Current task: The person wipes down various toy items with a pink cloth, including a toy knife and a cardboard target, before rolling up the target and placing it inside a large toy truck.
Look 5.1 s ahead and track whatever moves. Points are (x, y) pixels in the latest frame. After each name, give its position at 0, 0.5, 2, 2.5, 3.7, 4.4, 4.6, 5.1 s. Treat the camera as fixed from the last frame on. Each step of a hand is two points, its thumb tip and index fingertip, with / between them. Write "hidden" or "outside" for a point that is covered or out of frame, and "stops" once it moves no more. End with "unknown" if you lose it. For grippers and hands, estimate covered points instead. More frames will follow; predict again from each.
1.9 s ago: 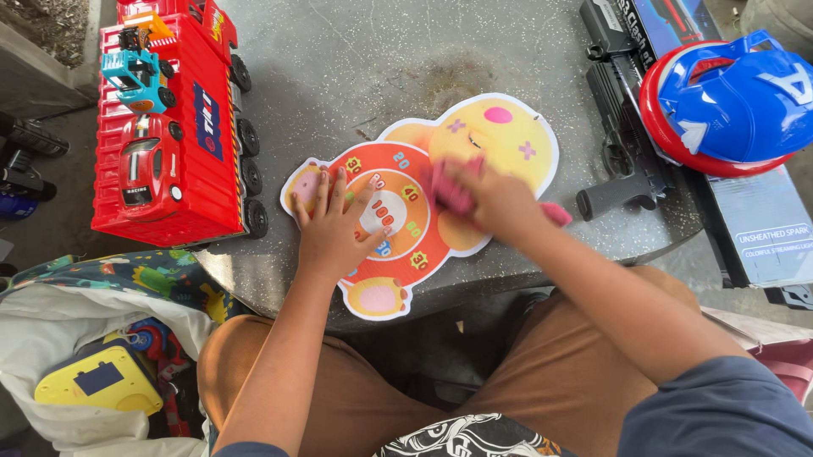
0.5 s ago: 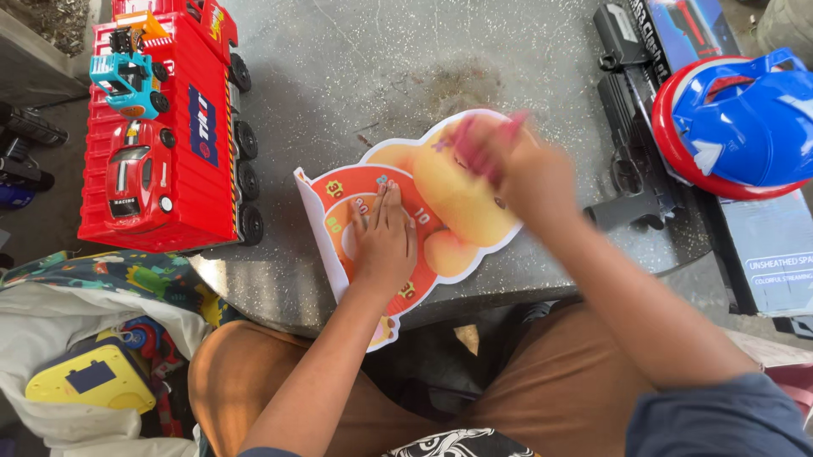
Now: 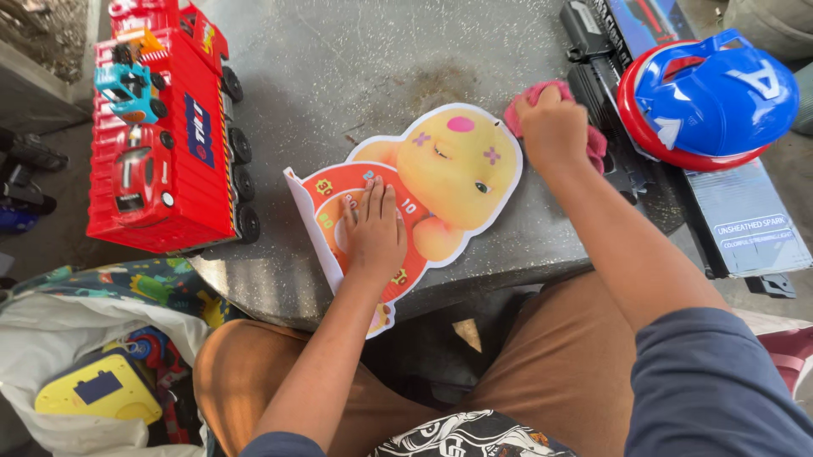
bear-shaped target sheet: (409, 207) (405, 208) (409, 204) (407, 206) (409, 205) (445, 181) (436, 186) (425, 193)
pink cloth: (553, 117) (464, 199) (447, 185) (455, 195) (499, 208) (400, 211) (332, 240) (319, 247)
left hand: (398, 217)/(388, 189) (395, 220)/(386, 190) (397, 219)/(387, 191) (395, 215)/(385, 189) (325, 300)/(335, 272) (425, 322)/(406, 261) (422, 329)/(419, 267) (413, 332)/(408, 261)
right hand: (534, 119)/(525, 103) (471, 215)/(455, 189) (452, 197)/(440, 169) (463, 200)/(446, 177) (488, 199)/(488, 169) (396, 213)/(388, 184) (328, 224)/(322, 211) (333, 246)/(318, 236)

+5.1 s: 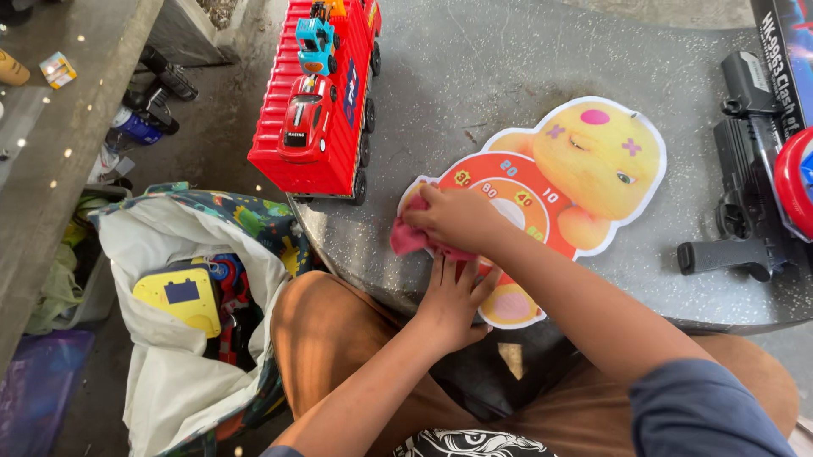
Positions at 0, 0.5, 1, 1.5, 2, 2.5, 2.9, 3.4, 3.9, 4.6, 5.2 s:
bear-shaped target sheet: (533, 201) (519, 211) (539, 204) (536, 204) (537, 200) (512, 247) (523, 200) (520, 187) (514, 186) (566, 201) (509, 220)
pink cloth: (414, 228) (507, 192) (476, 218) (487, 300) (504, 315) (593, 394) (663, 272) (550, 204) (548, 201) (749, 214) (600, 243)
left hand: (486, 333)/(500, 263) (494, 324)/(496, 255) (438, 227)/(436, 188) (434, 214)/(437, 180) (436, 213)/(439, 179) (460, 230)/(438, 180) (451, 206)/(441, 184) (545, 252)/(530, 187) (545, 248)/(531, 184) (497, 238)/(502, 211) (418, 203)/(413, 206)
right hand: (428, 231)/(416, 218) (520, 169)/(502, 143) (463, 243)/(463, 213) (477, 278)/(476, 270) (485, 299)/(478, 296) (552, 365)/(546, 363) (660, 247)/(633, 239) (563, 207)/(556, 189) (560, 199)/(555, 184) outside (627, 219)/(636, 195)

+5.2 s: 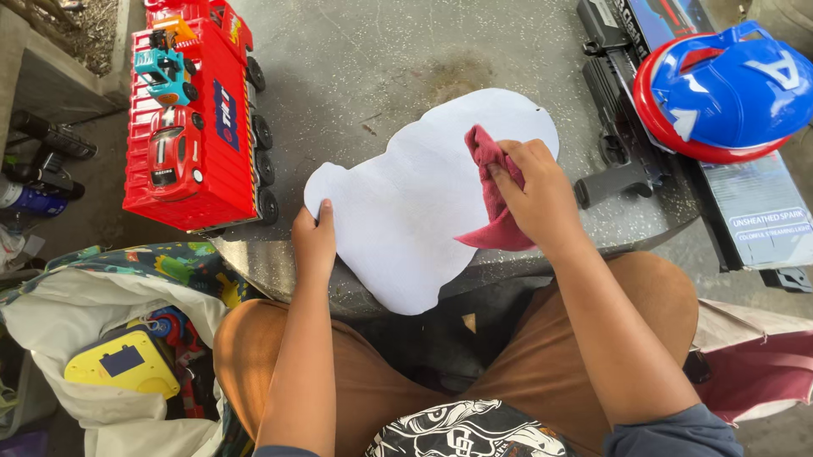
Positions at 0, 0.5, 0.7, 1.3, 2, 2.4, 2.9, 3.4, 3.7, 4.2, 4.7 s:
bear-shaped target sheet: (419, 197) (378, 195) (379, 197) (404, 79) (458, 154) (471, 152) (464, 152) (468, 147) (462, 148) (444, 158) (438, 156)
pink cloth: (498, 197) (519, 68) (526, 62) stops
left hand: (328, 202)/(327, 206) (276, 186)/(290, 175) (279, 188)/(291, 173) (429, 112)/(417, 94) (416, 233)/(434, 212) (423, 220)/(421, 208) (441, 240)/(442, 207) (458, 241)/(448, 202) (457, 224)/(438, 210) (443, 235)/(439, 203) (438, 213)/(427, 196)
right hand: (493, 168)/(495, 145) (556, 5)/outside (454, 140)/(458, 117) (507, 149)/(544, 82) (484, 246)/(484, 187) (465, 233)/(464, 210) (454, 216)/(464, 207) (467, 238)/(462, 210) (469, 231)/(465, 200) (464, 234)/(453, 195) (459, 206)/(450, 183)

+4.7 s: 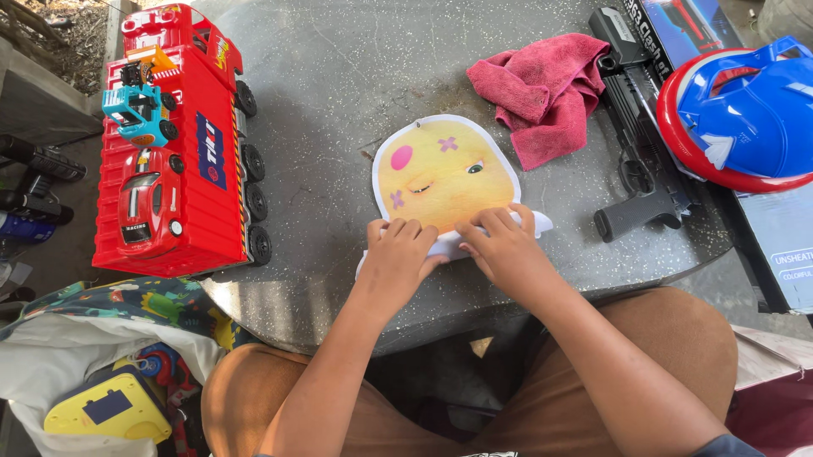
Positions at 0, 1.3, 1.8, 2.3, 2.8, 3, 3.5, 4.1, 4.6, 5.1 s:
bear-shaped target sheet: (445, 197) (435, 217) (430, 220) (432, 230) (443, 279) (444, 266) (436, 248) (382, 299) (329, 196) (87, 197)
large red toy truck: (178, 149) (178, 149) (178, 149) (178, 149) (178, 149) (178, 149) (178, 149) (178, 149) (178, 149) (193, 183)
left hand: (445, 261)/(433, 242) (438, 269)/(429, 243) (431, 261)/(426, 229) (429, 237)/(418, 218) (438, 252)/(419, 258) (437, 280)/(421, 261) (433, 237)/(421, 236) (369, 299)/(377, 286) (185, 278)/(166, 283) (182, 273)/(191, 277)
right hand: (467, 251)/(457, 226) (459, 268)/(452, 229) (446, 260)/(436, 231) (445, 266)/(442, 227) (454, 256)/(455, 224) (446, 239)/(458, 226) (439, 284)/(439, 226) (419, 324)/(405, 280) (326, 256)/(332, 221) (167, 237)/(123, 181)

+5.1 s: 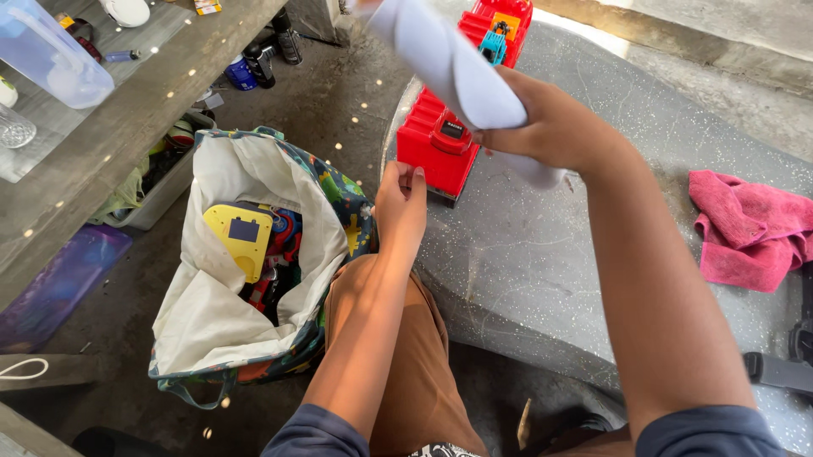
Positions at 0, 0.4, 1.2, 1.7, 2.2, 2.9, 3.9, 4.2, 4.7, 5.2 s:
bear-shaped target sheet: (457, 79) (420, 109) (432, 106) (438, 99) (444, 99) (429, 116) (493, 281) (439, 288) (439, 291) (424, 236)
large red toy truck: (457, 114) (461, 90) (479, 89) (485, 84) (490, 86) (490, 101) stops
left hand: (418, 169)/(416, 177) (416, 172)/(416, 180) (430, 183)/(412, 159) (430, 173)/(404, 157) (427, 174)/(406, 161) (373, 207)/(373, 200) (415, 214)/(420, 206) (393, 214)/(402, 207) (431, 248)/(444, 220) (421, 290)/(403, 227)
right hand: (482, 136)/(478, 83) (454, 155)/(442, 108) (462, 157)/(451, 113) (465, 155)/(455, 106) (470, 154)/(460, 104) (481, 158)/(456, 102) (487, 313)/(489, 270) (432, 306)/(433, 261) (431, 293)/(427, 274) (422, 216)/(414, 215)

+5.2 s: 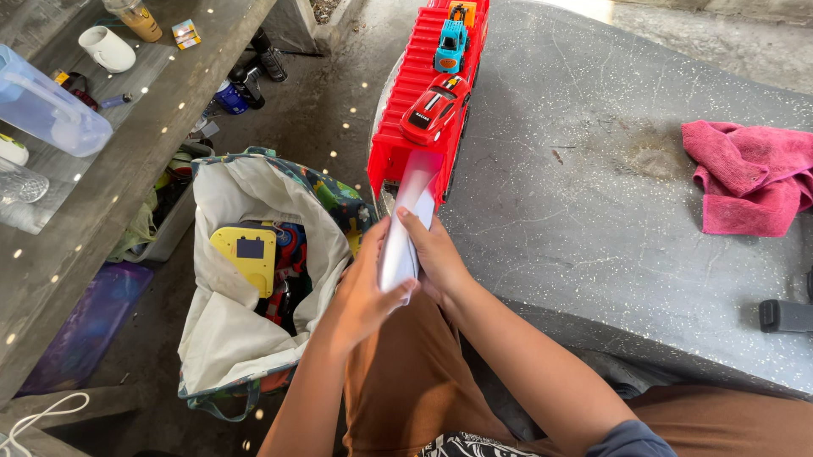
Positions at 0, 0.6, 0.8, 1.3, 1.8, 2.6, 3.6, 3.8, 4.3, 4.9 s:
bear-shaped target sheet: (406, 228) (404, 185) (404, 182) (404, 185) (413, 154) stops
large red toy truck: (429, 99) (429, 99) (429, 99) (437, 88) (439, 80) (441, 81) (440, 76) (438, 80) stops
left hand: (408, 281)/(384, 224) (414, 228)/(399, 181) (424, 218)/(386, 181) (409, 224)/(385, 196) (425, 179)/(423, 171) (413, 183)/(384, 157) (396, 173)/(374, 122) (398, 166)/(389, 119) (400, 163)/(389, 127) (405, 179)/(390, 126)
right hand: (403, 210)/(399, 211) (443, 224)/(454, 212) (438, 200)/(451, 158) (440, 187)/(446, 174) (443, 181)/(446, 169) (435, 192)/(427, 171) (432, 197)/(420, 164) (421, 193)/(436, 150) (413, 174)/(449, 136) (416, 186)/(451, 136)

